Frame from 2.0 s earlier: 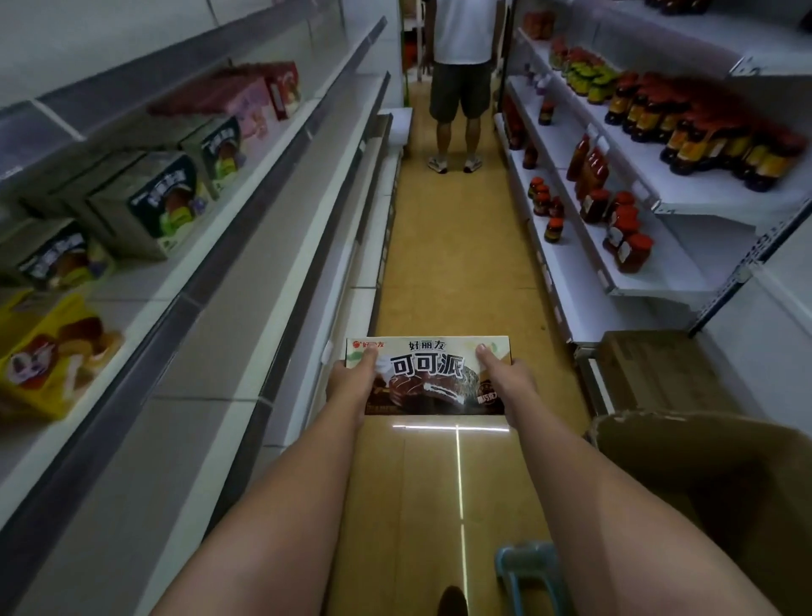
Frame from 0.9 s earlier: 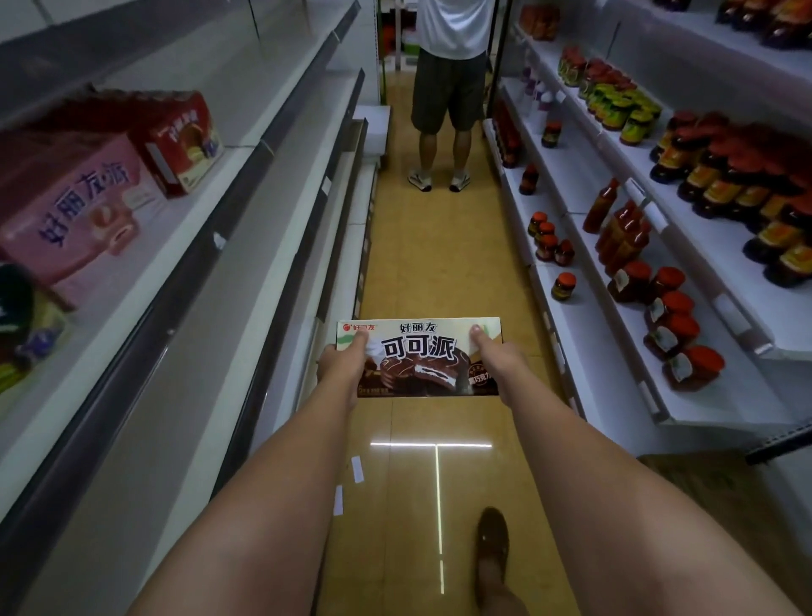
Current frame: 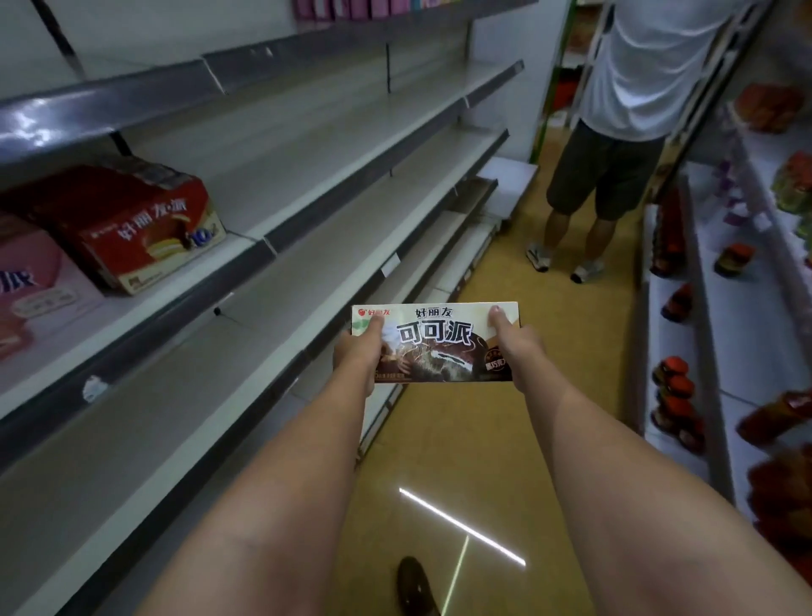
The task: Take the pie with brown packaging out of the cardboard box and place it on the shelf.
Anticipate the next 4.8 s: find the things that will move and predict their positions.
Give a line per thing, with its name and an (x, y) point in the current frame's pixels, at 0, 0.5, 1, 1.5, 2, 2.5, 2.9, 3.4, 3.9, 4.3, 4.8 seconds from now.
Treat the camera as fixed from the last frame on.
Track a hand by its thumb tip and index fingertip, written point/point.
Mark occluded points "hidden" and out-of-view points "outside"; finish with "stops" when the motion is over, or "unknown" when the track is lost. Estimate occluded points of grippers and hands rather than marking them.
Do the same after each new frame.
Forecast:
brown and white cocoa pie box: (435, 342) (354, 204) (294, 169) (277, 177) (230, 168) (209, 161) (209, 160) (203, 167) (203, 167) (203, 167) hidden
left hand: (379, 313)/(375, 329) (286, 176)/(258, 203) (269, 162)/(241, 177) (256, 176)/(222, 191) (217, 174)/(185, 180) (204, 164)/(173, 168) (200, 163)/(171, 170) (221, 180)/(217, 191) (292, 271)/(275, 289) (409, 545)/(404, 565) outside
right hand: (490, 306)/(501, 332) (392, 159)/(406, 186) (324, 153)/(326, 139) (311, 155)/(312, 146) (275, 149)/(275, 142) (259, 151)/(260, 150) (257, 149)/(254, 154) (274, 152)/(269, 158) (294, 201)/(279, 210) (357, 386)/(325, 386) outside

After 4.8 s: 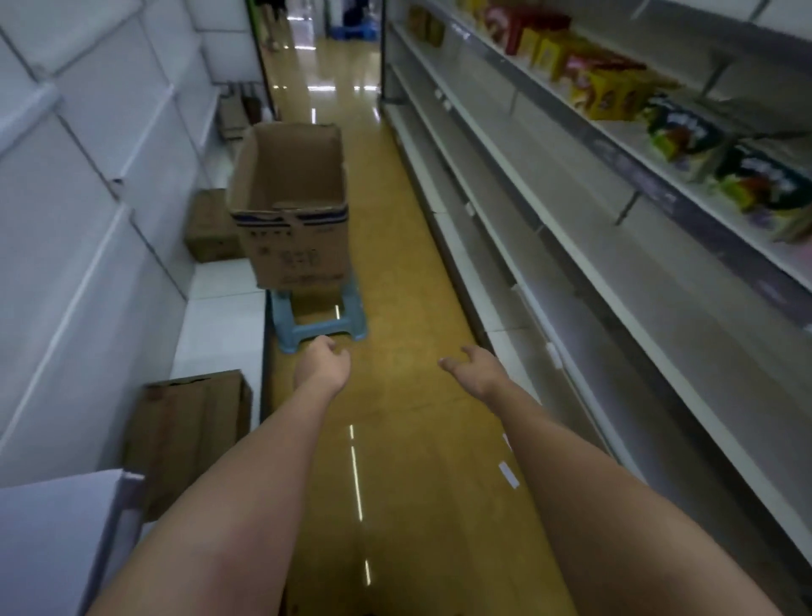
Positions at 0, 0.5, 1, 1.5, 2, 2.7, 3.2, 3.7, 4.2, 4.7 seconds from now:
brown and white cocoa pie box: hidden hidden (304, 231) (304, 231) (300, 228) (309, 246) (302, 194) (304, 134) (332, 113) (402, 121)
left hand: (343, 343)/(333, 342) (293, 249)/(284, 252) (276, 193)/(268, 198) (255, 186)/(250, 189) (276, 226)/(267, 231) (289, 233)/(281, 247) (290, 167)/(280, 174) (299, 101)/(296, 119) (333, 80)/(328, 89) (380, 82)/(381, 104)
right hand: (439, 354)/(463, 342) (368, 238)/(387, 234) (345, 178)/(357, 177) (310, 179)/(324, 179) (311, 222)/(320, 225) (311, 239)/(328, 244) (292, 185)/(299, 192) (308, 121)/(319, 128) (349, 99)/(362, 105) (424, 108)/(431, 126)

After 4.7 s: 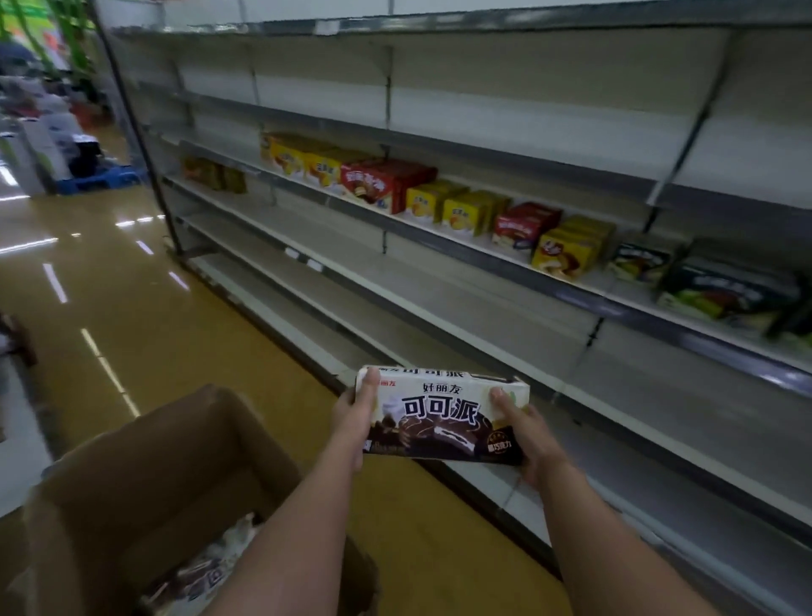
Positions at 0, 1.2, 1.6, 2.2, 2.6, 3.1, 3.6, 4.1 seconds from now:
brown and white cocoa pie box: (441, 415) outside outside outside outside outside outside outside
left hand: (379, 372)/(380, 395) outside outside outside outside outside outside outside
right hand: (490, 394)/(489, 403) outside outside unknown

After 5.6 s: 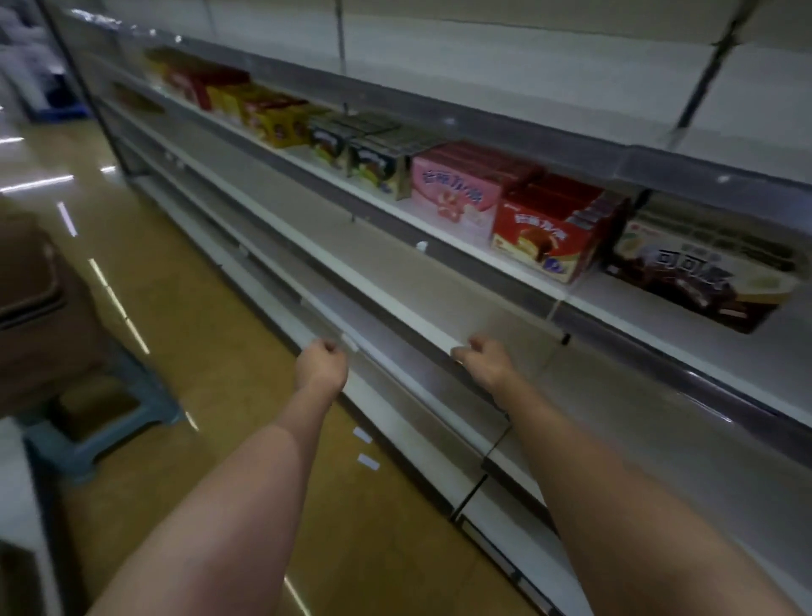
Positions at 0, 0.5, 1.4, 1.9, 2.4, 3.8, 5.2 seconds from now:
brown and white cocoa pie box: hidden hidden (26, 326) (26, 326) (26, 326) (28, 334) (30, 189)
left hand: (334, 348)/(334, 345) (101, 410)/(112, 413) outside outside outside (25, 325)/(39, 332) outside
right hand: (451, 349)/(469, 338) (238, 379)/(269, 366) (49, 293)/(80, 287) outside/(12, 254) outside (31, 311)/(57, 323) (64, 177)/(95, 191)

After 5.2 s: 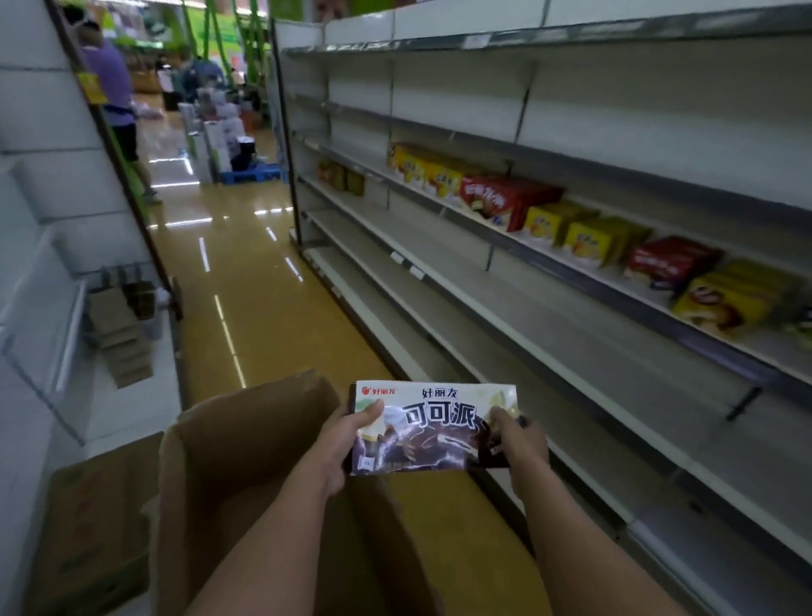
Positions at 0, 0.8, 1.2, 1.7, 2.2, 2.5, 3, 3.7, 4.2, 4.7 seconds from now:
brown and white cocoa pie box: (434, 428) outside outside hidden hidden hidden hidden hidden hidden hidden
left hand: (389, 407)/(385, 408) outside outside unknown
right hand: (487, 410)/(506, 423) outside unknown

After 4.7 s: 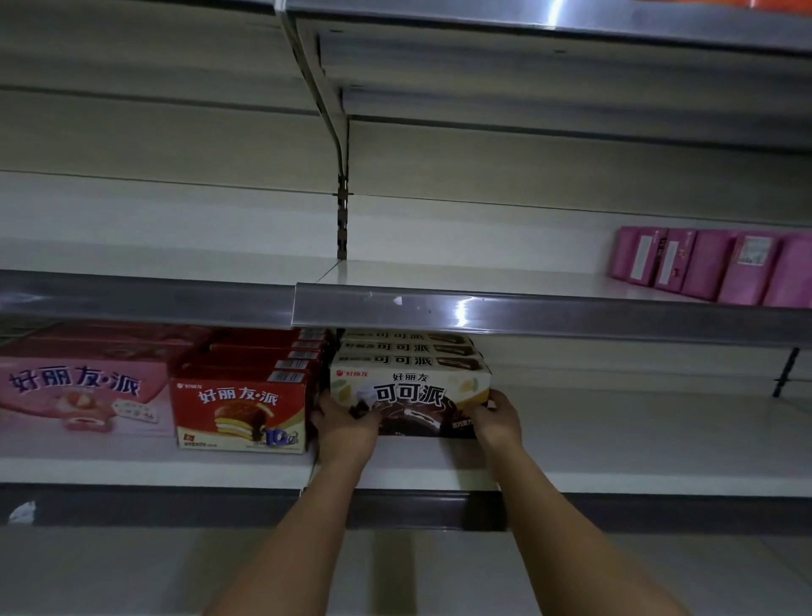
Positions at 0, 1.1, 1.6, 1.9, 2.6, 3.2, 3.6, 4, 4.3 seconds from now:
left hand: (378, 408)/(326, 388) (245, 451)/(235, 434) (193, 413)/(180, 404) (212, 407)/(202, 387) (198, 410)/(197, 392) (33, 420)/(38, 406) (6, 421)/outside (23, 427)/(11, 383) outside
right hand: (470, 406)/(472, 394) (381, 428)/(391, 419) (274, 414)/(286, 406) (266, 412)/(288, 395) (288, 403)/(316, 394) (167, 412)/(152, 407) (97, 409)/(129, 406) (95, 397)/(106, 393) (66, 402)/(75, 400)

